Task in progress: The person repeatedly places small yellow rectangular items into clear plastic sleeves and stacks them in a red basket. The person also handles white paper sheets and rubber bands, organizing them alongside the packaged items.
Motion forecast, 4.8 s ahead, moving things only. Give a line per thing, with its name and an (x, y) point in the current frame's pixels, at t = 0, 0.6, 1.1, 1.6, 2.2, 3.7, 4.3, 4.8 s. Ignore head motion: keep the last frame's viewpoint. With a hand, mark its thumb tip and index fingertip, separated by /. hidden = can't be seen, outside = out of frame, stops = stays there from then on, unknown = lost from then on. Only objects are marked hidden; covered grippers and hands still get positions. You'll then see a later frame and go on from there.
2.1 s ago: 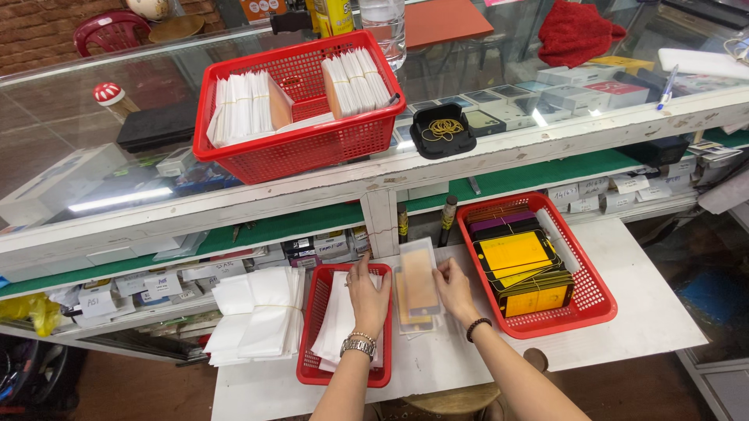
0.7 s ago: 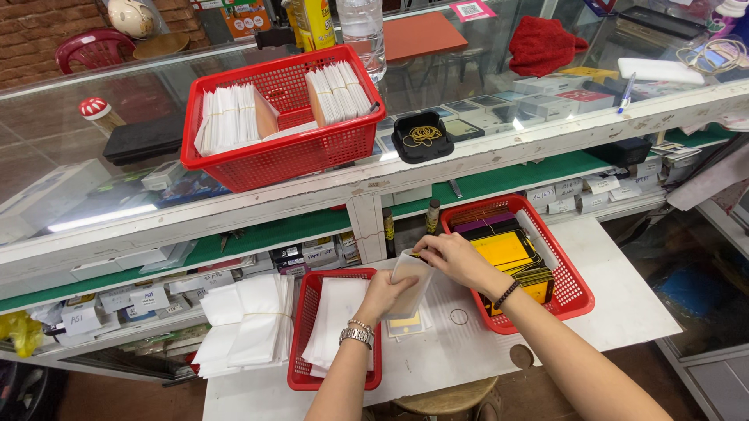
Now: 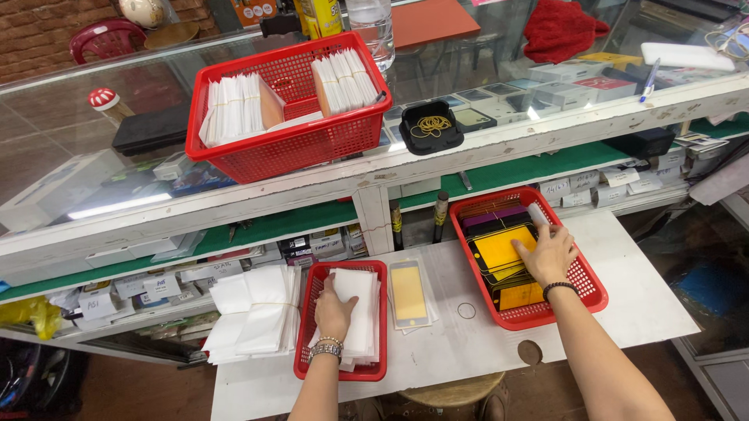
translucent white sleeve: (356, 306) (340, 314) (346, 308) (346, 308) hidden hidden hidden hidden
yellow screen protector: (407, 292) (407, 292) (412, 271) (416, 275) (509, 239) (514, 242) (514, 242) hidden
translucent white sleeve: (407, 291) (406, 290) (411, 268) (416, 276) (354, 304) (343, 310) (343, 310) hidden
yellow screen protector: hidden hidden hidden hidden (408, 295) (421, 268) (424, 281) (483, 213)
translucent white sleeve: hidden hidden (406, 307) (406, 307) (406, 307) (419, 263) (421, 278) (354, 307)
left hand: (357, 301)/(332, 275) (380, 280)/(360, 257) (414, 264)/(420, 265) (425, 272)/(422, 274) (356, 292)/(339, 280) (424, 258)/(427, 259) (428, 273)/(427, 275) (351, 296)/(329, 273)
right hand: (516, 239)/(540, 219) (417, 278)/(425, 276) (434, 246)/(438, 242) (430, 240)/(431, 237) (540, 224)/(557, 220) (432, 233)/(436, 226) (440, 253)/(441, 244) (518, 197)/(519, 195)

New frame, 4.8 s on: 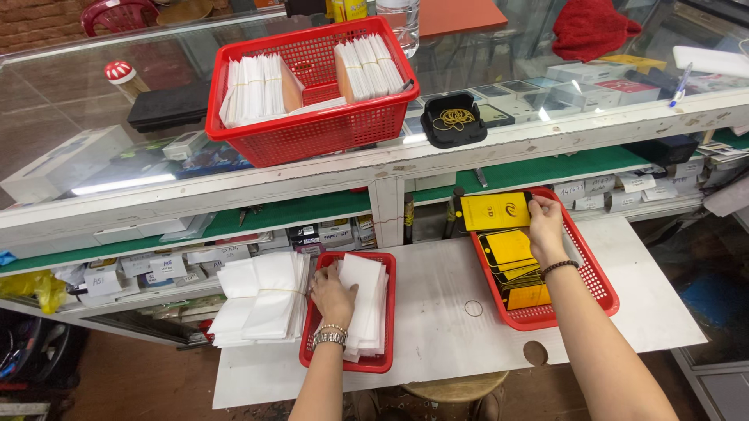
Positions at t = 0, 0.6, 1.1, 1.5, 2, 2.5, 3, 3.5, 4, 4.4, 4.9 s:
stack of yellow screen protectors: hidden (512, 247) (516, 247) (511, 225) (428, 271) (436, 272) (434, 279) (417, 264) (430, 246) (420, 262) (413, 276)
thin rubber band: (473, 308) (473, 308) (473, 308) (473, 308) (473, 308) (473, 308) (473, 308) (473, 308) (473, 308) (473, 308) (448, 290)
left hand: (357, 287)/(335, 263) (506, 275)/(483, 219) (505, 282)/(490, 229) (513, 267)/(488, 217) (446, 288)/(410, 257) (429, 281)/(418, 253) (462, 284)/(415, 261) (410, 242)/(410, 259) (413, 243)/(408, 240) (423, 252)/(431, 259) (411, 265)/(426, 268)
right hand: (531, 197)/(532, 195) (533, 234)/(547, 227) (526, 239)/(543, 240) (516, 215)/(524, 213) (428, 268)/(430, 256) (444, 276)/(459, 255) (419, 294)/(448, 268) (435, 287)/(438, 249) (423, 280)/(440, 255) (427, 272)/(416, 271) (468, 297)/(469, 274)

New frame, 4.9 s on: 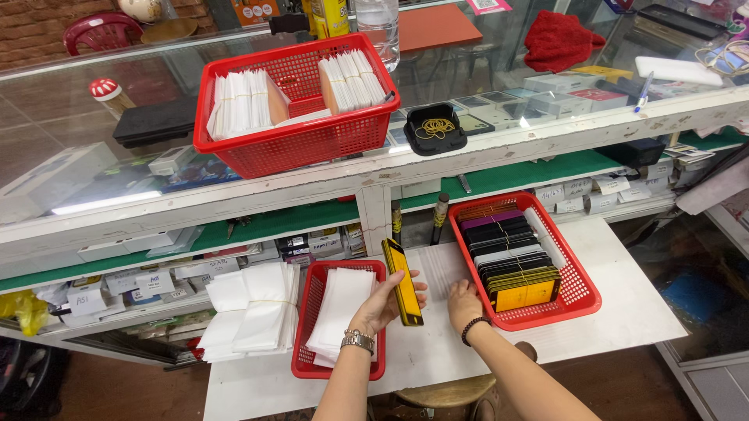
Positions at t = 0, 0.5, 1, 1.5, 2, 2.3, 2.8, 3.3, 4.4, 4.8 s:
stack of yellow screen protectors: (403, 282) (392, 295) (397, 296) (398, 285) (504, 281) (547, 279) (547, 278) (527, 276) stops
thin rubber band: (437, 294) (416, 280) (431, 257) (416, 275) (489, 283) (528, 285) hidden hidden hidden hidden
bundle of sleeved screen protectors: (303, 117) (303, 117) (303, 117) (303, 117) (303, 117) (303, 117) (303, 117) (303, 117) (298, 125) (287, 127)
left hand: (400, 271)/(415, 274) (383, 285)/(407, 275) (389, 290)/(410, 275) (398, 279)/(409, 272) (500, 283)/(498, 260) (524, 304)/(522, 279) (510, 306)/(514, 281) (500, 286)/(496, 250) (317, 159)/(300, 124) (318, 161)/(302, 129)
right hand: (458, 302)/(458, 279) (421, 274)/(426, 270) (430, 243)/(426, 237) (425, 279)/(420, 279) (514, 269)/(505, 254) (551, 287)/(548, 279) (545, 297)/(541, 281) (513, 257)/(516, 235) (325, 126)/(313, 113) (319, 128)/(311, 122)

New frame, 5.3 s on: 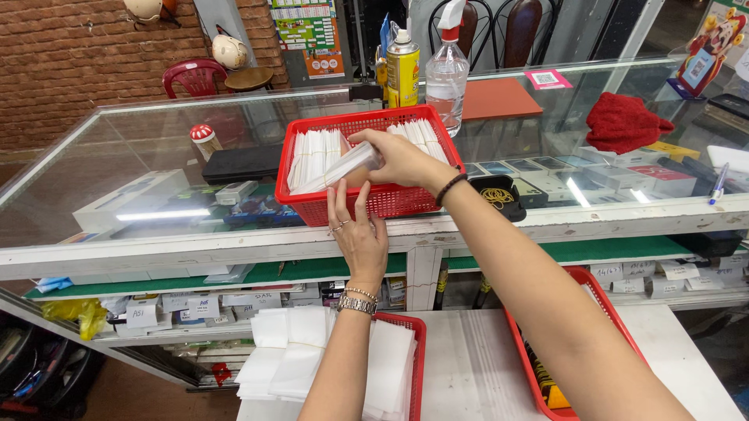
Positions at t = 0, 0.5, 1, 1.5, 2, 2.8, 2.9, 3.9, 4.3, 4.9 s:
bundle of sleeved screen protectors: (349, 167) (425, 168) (497, 325) (493, 347) (470, 360) (500, 396) stops
thin rubber band: hidden hidden (466, 307) (489, 279) hidden hidden hidden (498, 376) stops
yellow screen protector: hidden hidden hidden hidden hidden (450, 325) (454, 324) (549, 327) (555, 329) (555, 329)
translucent white sleeve: hidden hidden hidden hidden hidden (452, 322) (456, 323) (386, 361) (383, 363) (376, 364)
yellow screen protector: hidden hidden hidden hidden hidden hidden hidden (445, 362) (445, 362) (444, 334)
translucent white sleeve: hidden hidden hidden hidden hidden hidden hidden (445, 360) (445, 361) (443, 331)
left hand: (375, 216)/(364, 183) (434, 217)/(435, 198) (468, 315)/(466, 302) (469, 349)/(458, 317) (457, 357)/(431, 339) (442, 308)/(445, 306) (448, 308)/(452, 310) (384, 347)/(365, 334) (392, 352)/(361, 325) (437, 312)/(438, 308)
right hand: (365, 178)/(349, 142) (453, 190)/(464, 163) (474, 311)/(481, 301) (492, 269)/(485, 274) (483, 368)/(482, 372) (462, 356)/(456, 349) (461, 353)/(455, 347) (562, 327)/(587, 314) (449, 356)/(468, 339) (453, 334)/(451, 329)

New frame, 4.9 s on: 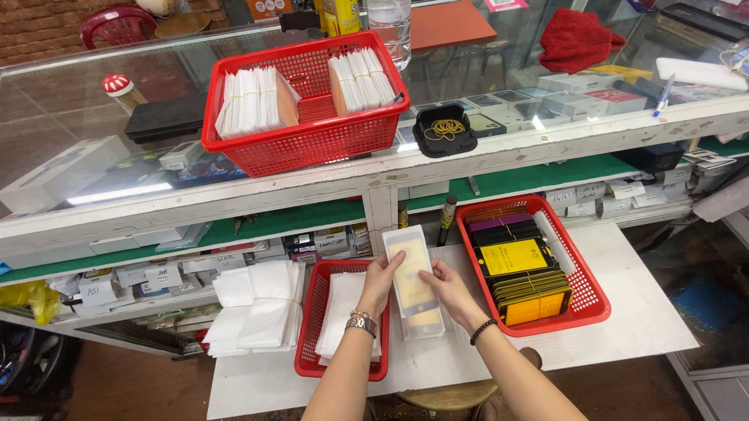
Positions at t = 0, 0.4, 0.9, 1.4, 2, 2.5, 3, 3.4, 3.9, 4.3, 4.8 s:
yellow screen protector: (411, 272) (410, 282) (416, 285) (512, 252) (517, 258) (517, 258) (517, 258) hidden hidden hidden hidden
translucent white sleeve: (410, 270) (410, 278) (416, 284) (357, 305) (344, 313) (347, 310) (347, 310) hidden hidden hidden hidden
yellow screen protector: hidden hidden hidden (417, 297) (424, 293) (415, 276) (414, 287) (517, 246) (515, 257) stops
translucent white sleeve: hidden hidden hidden (417, 296) (424, 291) (415, 274) (414, 284) (356, 290) (351, 310) (344, 310) (344, 310)
translucent white sleeve: hidden hidden hidden hidden hidden hidden hidden (422, 291) (422, 291) (418, 277) (411, 279)
left hand: (403, 253)/(404, 249) (418, 263)/(420, 265) (422, 274)/(423, 278) (353, 292)/(333, 271) (381, 276)/(363, 254) (418, 266)/(421, 264) (426, 278)/(425, 280) (360, 278)/(352, 273) (370, 285)/(344, 259) (383, 267)/(358, 251) (418, 269)/(419, 272)
right hand: (420, 272)/(418, 268) (428, 247)/(430, 241) (435, 248)/(435, 244) (518, 247)/(547, 231) (423, 299)/(445, 283) (437, 245)/(440, 230) (436, 254)/(437, 250) (556, 234)/(557, 228) (447, 261)/(452, 250) (427, 277)/(431, 273) (421, 245)/(422, 239)

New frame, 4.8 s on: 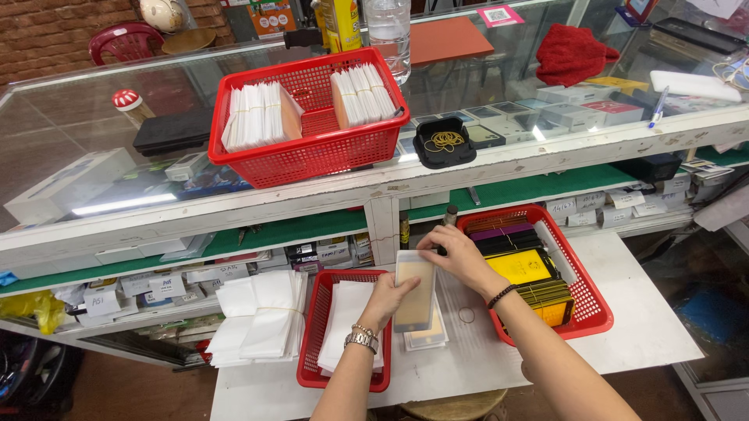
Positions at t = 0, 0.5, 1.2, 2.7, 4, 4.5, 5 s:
yellow screen protector: (413, 292) (411, 297) (515, 265) (523, 265) hidden hidden hidden
translucent white sleeve: (413, 289) (411, 295) (360, 315) (348, 317) hidden hidden hidden
yellow screen protector: hidden hidden (420, 307) (411, 288) (516, 267) stops
translucent white sleeve: hidden hidden (420, 306) (411, 284) (346, 322) (347, 316) (347, 316)
yellow screen protector in translucent sleeve: hidden hidden hidden hidden (416, 310) (412, 285) (416, 289)
left hand: (420, 279)/(421, 282) (419, 286)/(421, 289) (359, 307)/(337, 283) (422, 281)/(423, 282) (387, 283)/(366, 256) (411, 277)/(405, 271) (422, 282)/(424, 286)
right hand: (423, 255)/(424, 249) (426, 267)/(425, 260) (533, 255)/(555, 241) (428, 250)/(426, 249) (412, 318)/(440, 291) (426, 281)/(426, 276) (430, 257)/(432, 250)

